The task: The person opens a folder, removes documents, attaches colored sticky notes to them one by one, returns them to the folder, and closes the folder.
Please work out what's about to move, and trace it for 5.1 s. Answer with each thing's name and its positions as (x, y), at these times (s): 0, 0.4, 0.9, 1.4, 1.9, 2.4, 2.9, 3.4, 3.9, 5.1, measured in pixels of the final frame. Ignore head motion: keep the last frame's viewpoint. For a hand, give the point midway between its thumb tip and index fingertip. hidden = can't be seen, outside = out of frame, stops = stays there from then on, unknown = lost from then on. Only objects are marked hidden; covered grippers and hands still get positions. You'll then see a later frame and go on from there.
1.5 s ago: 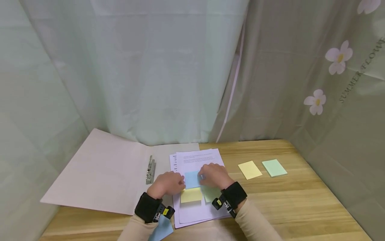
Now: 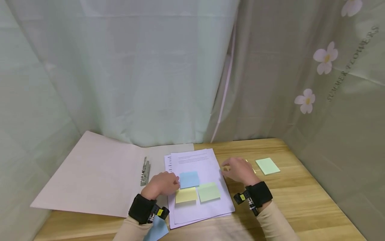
yellow sticky note pad: (243, 168) (243, 168) (243, 168) (242, 169) (243, 169) (243, 170) (244, 165) (244, 148) (246, 141) (224, 148)
left hand: (169, 187) (169, 187) (169, 188) (169, 187) (169, 187) (169, 187) (169, 187) (169, 187) (173, 182) (181, 162)
right hand: (216, 170) (221, 169) (231, 164) (232, 171) (233, 170) (233, 169) (235, 160) (238, 143) (243, 136) (223, 142)

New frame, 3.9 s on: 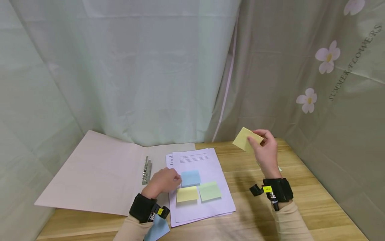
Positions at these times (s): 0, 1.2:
yellow sticky note pad: (247, 141) (225, 148)
left hand: (174, 181) (183, 161)
right hand: (244, 135) (224, 141)

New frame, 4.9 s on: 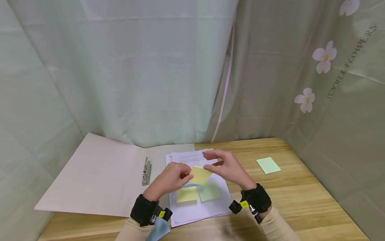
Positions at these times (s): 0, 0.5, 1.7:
yellow sticky note pad: hidden (200, 176) (198, 161)

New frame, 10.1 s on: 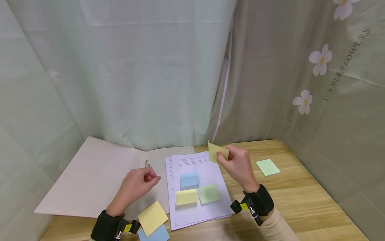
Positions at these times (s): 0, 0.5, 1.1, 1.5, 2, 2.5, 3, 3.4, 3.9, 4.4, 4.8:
single yellow sticky note: (217, 153) (216, 155) (208, 158) (200, 168) (199, 167) (199, 168) (205, 171) (208, 170) (211, 164) (213, 168) (212, 169)
left hand: (151, 181) (152, 180) (162, 171) (184, 166) (183, 165) (180, 162) (185, 165) (188, 165) (193, 162) (195, 166) (196, 168)
right hand: (212, 155) (212, 156) (208, 162) (199, 171) (199, 170) (209, 154) (204, 165) (207, 160) (211, 157) (210, 163) (211, 165)

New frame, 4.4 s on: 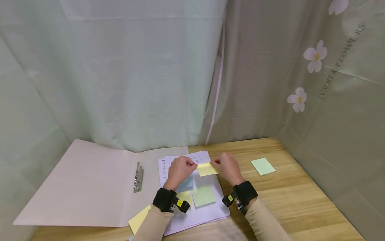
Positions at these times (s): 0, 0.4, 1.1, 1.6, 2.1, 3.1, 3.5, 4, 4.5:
single yellow sticky note: (208, 169) (207, 170) (207, 173) (206, 176) (206, 177) stops
left hand: (189, 167) (190, 168) (190, 172) (189, 174) (189, 172) (190, 184) stops
right hand: (204, 164) (205, 166) (206, 170) (206, 171) (206, 171) (206, 171) (197, 171) (201, 181) (208, 182)

